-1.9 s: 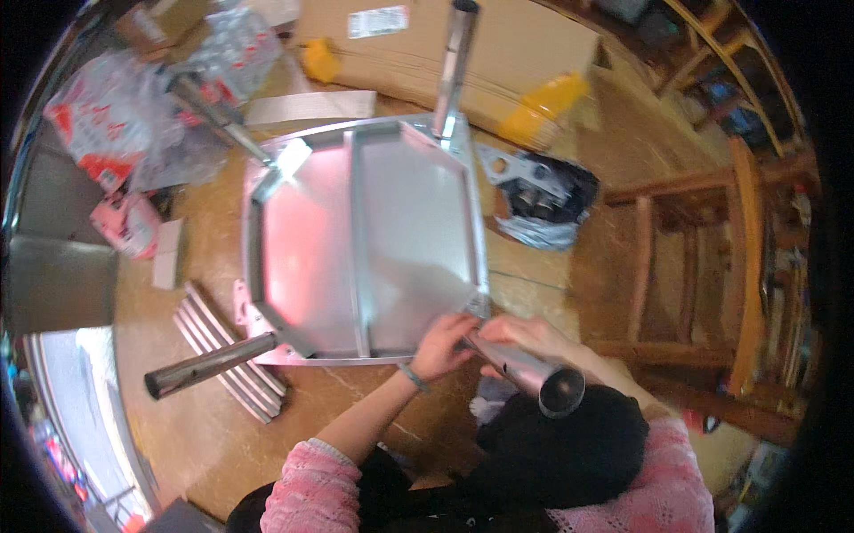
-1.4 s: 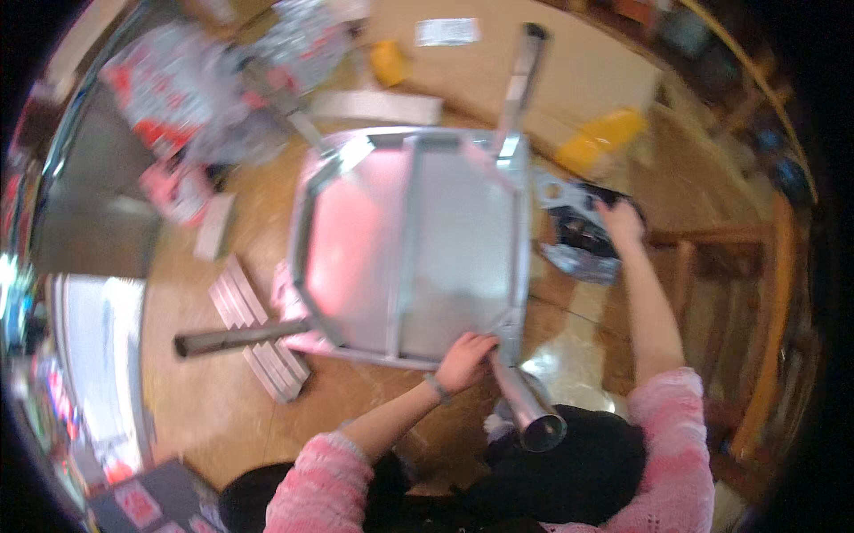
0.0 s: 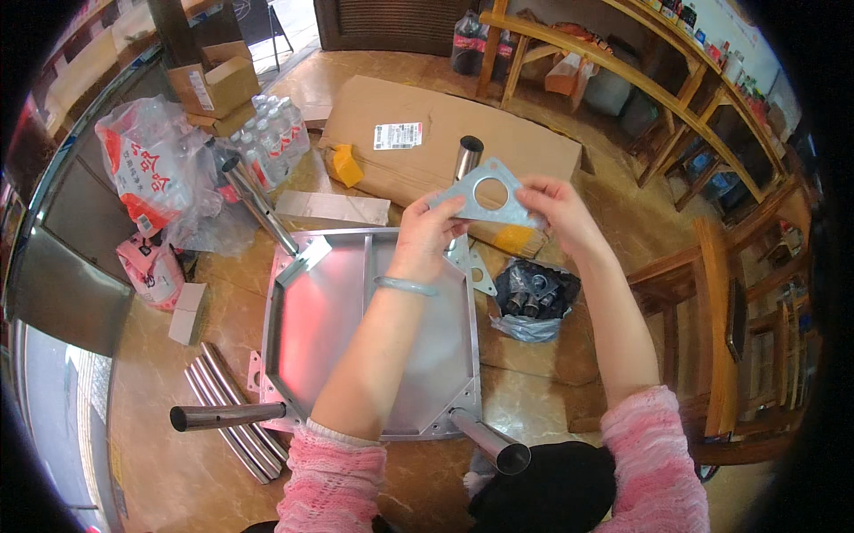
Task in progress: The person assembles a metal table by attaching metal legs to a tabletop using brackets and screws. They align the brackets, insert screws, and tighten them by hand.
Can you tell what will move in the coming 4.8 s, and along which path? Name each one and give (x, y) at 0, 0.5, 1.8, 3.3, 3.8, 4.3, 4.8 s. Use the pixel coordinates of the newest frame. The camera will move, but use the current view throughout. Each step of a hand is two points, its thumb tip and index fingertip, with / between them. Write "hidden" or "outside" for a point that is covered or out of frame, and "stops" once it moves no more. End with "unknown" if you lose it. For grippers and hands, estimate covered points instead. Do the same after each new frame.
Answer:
triangular metal bracket: (490, 195) (494, 127) (473, 144) stops
left hand: (454, 192)/(458, 191) (444, 162)/(450, 156) (425, 135)/(427, 134) (456, 128)/(451, 127) (451, 132)/(447, 132) (446, 131)/(445, 133) (451, 134)/(450, 139)
right hand: (519, 189)/(511, 187) (513, 129)/(504, 131) (502, 164)/(501, 172) (491, 143)/(487, 149) (482, 146)/(478, 151) (481, 141)/(476, 147) (479, 147)/(470, 158)

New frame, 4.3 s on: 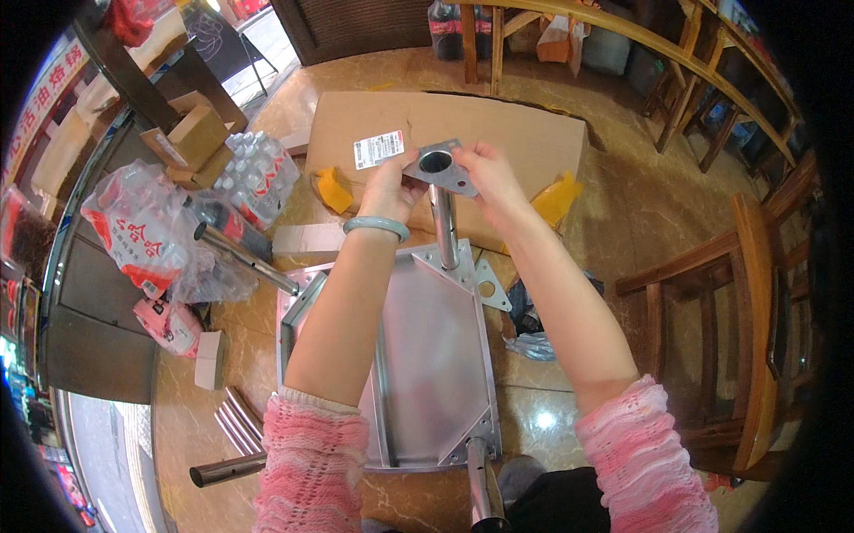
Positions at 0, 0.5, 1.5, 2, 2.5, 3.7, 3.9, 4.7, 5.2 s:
triangular metal bracket: (436, 164) (438, 165) (542, 158) (538, 319) (534, 283) hidden hidden hidden hidden
left hand: (411, 146)/(413, 147) (417, 148)/(420, 153) (467, 200)/(449, 180) (465, 217)/(449, 192) (461, 224)/(449, 204) (466, 229)/(453, 179) (487, 221)/(469, 192) (481, 205)/(453, 182) (495, 236)/(453, 170)
right hand: (453, 150)/(450, 157) (449, 160)/(443, 174) (560, 171)/(547, 184) (552, 313)/(563, 322) (454, 220)/(449, 186) (427, 230)/(426, 216) (443, 219)/(441, 210) (437, 236)/(428, 195) (446, 220)/(444, 188)

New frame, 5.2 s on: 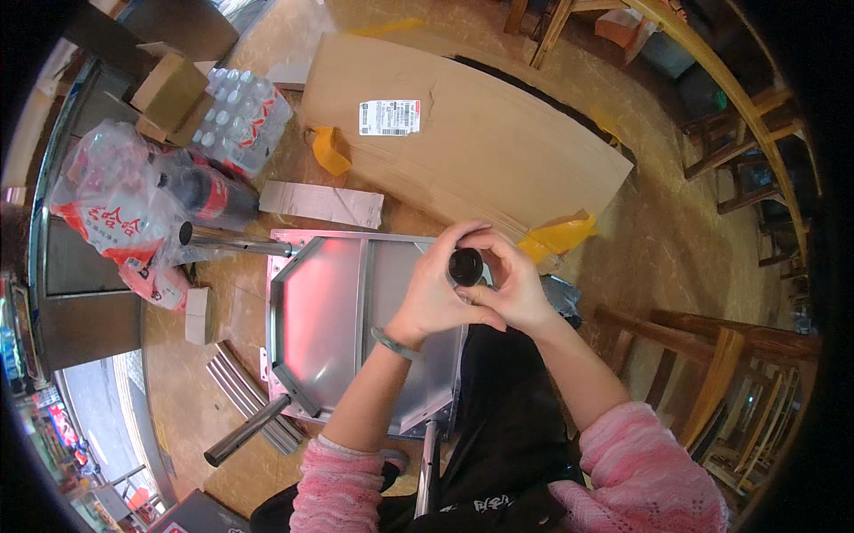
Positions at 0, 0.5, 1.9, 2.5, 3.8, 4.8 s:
triangular metal bracket: hidden hidden (510, 254) (473, 252) (479, 255) (474, 249)
left hand: (503, 331)/(480, 230) (491, 268)/(478, 249) (488, 282)/(468, 227) (448, 256)/(455, 239) (464, 256)/(467, 237) (452, 236)/(458, 238)
right hand: (460, 290)/(465, 248) (463, 292)/(464, 260) (547, 264)/(545, 259) (508, 242)/(506, 241) (511, 243)/(508, 239) (499, 229)/(491, 230)

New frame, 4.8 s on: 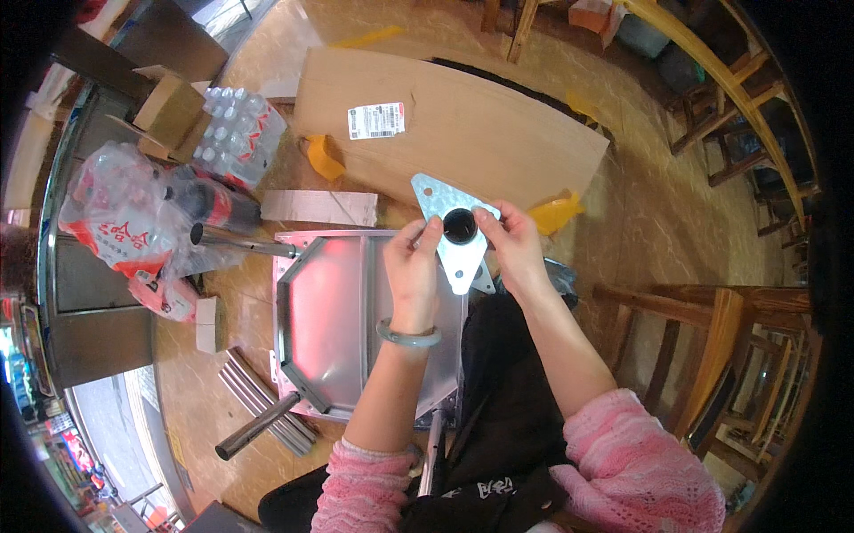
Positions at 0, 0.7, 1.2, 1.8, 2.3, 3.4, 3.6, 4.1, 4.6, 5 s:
triangular metal bracket: (458, 229) (449, 227) (448, 230) (448, 231) (452, 241) (472, 298) (485, 305) (456, 231) (457, 236) (455, 227)
left hand: (436, 218)/(443, 221) (427, 223)/(429, 219) (429, 224)/(430, 216) (424, 223)/(429, 217) (424, 232)/(430, 225) (455, 298)/(448, 291) (458, 326)/(457, 328) (435, 246)/(429, 235) (439, 241)/(436, 229) (433, 229)/(437, 222)
right hand: (479, 209)/(473, 211) (475, 257)/(464, 215) (454, 248)/(452, 222) (448, 252)/(448, 215) (449, 255)/(450, 222) (512, 271)/(497, 265) (515, 283)/(507, 269) (480, 217)/(476, 205) (483, 220)/(472, 215) (482, 213)/(472, 215)

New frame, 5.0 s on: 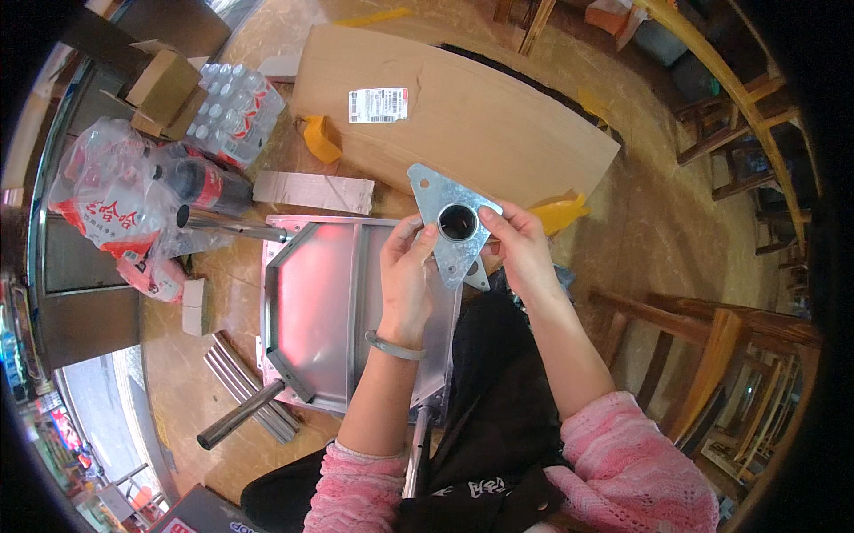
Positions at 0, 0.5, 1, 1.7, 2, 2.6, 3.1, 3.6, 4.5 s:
triangular metal bracket: (455, 224) (459, 221) (459, 221) (468, 216) (466, 217) (461, 230) (453, 258) (460, 259) (446, 262)
left hand: (431, 224)/(436, 217) (434, 210)/(441, 212) (438, 205)/(442, 205) (448, 206)/(452, 202) (445, 205)/(453, 204) (443, 223)/(443, 225) (452, 270)/(450, 273) (446, 263)/(440, 268) (435, 264)/(428, 267)
right hand: (485, 210)/(474, 212) (485, 202)/(472, 206) (485, 198)/(473, 205) (489, 197)/(476, 196) (490, 198)/(477, 200) (482, 215)/(481, 213) (459, 255)/(467, 261) (482, 255)/(489, 261) (461, 261)/(473, 254)

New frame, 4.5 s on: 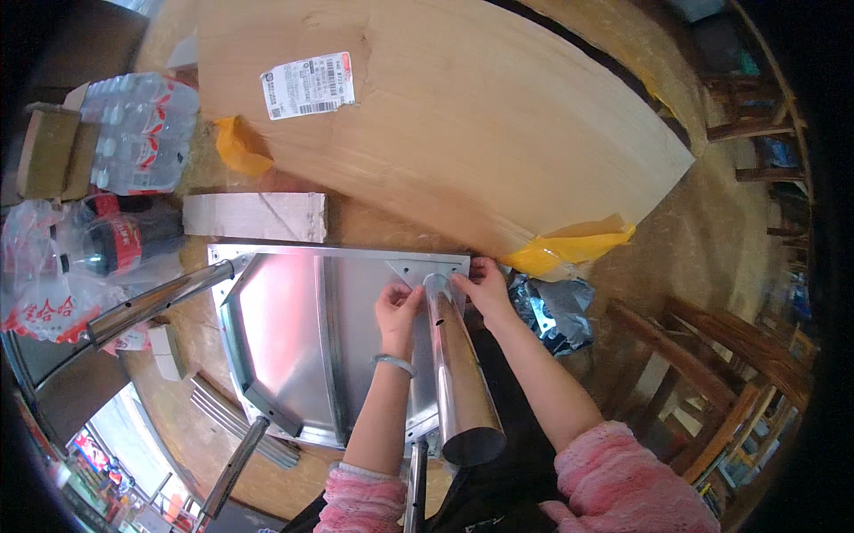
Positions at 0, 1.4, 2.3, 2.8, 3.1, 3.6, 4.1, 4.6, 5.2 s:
triangular metal bracket: (434, 280) (412, 260) (429, 260) (434, 259) (438, 255) (448, 231) (453, 236) (441, 247) (430, 265)
left hand: (420, 288)/(411, 292) (394, 263)/(391, 278) (422, 281)/(411, 270) (430, 282)/(414, 254) (429, 286)/(421, 274) (320, 514)/(321, 501) (271, 426)/(258, 418) (264, 420)/(251, 412) (273, 455)/(260, 442)
right hand: (452, 277)/(467, 263) (429, 259)/(448, 256) (439, 289)/(446, 244) (441, 286)/(448, 240) (444, 278)/(460, 251) (454, 259)/(470, 224) (453, 267)/(474, 231) (441, 283)/(463, 241) (440, 316)/(453, 278)

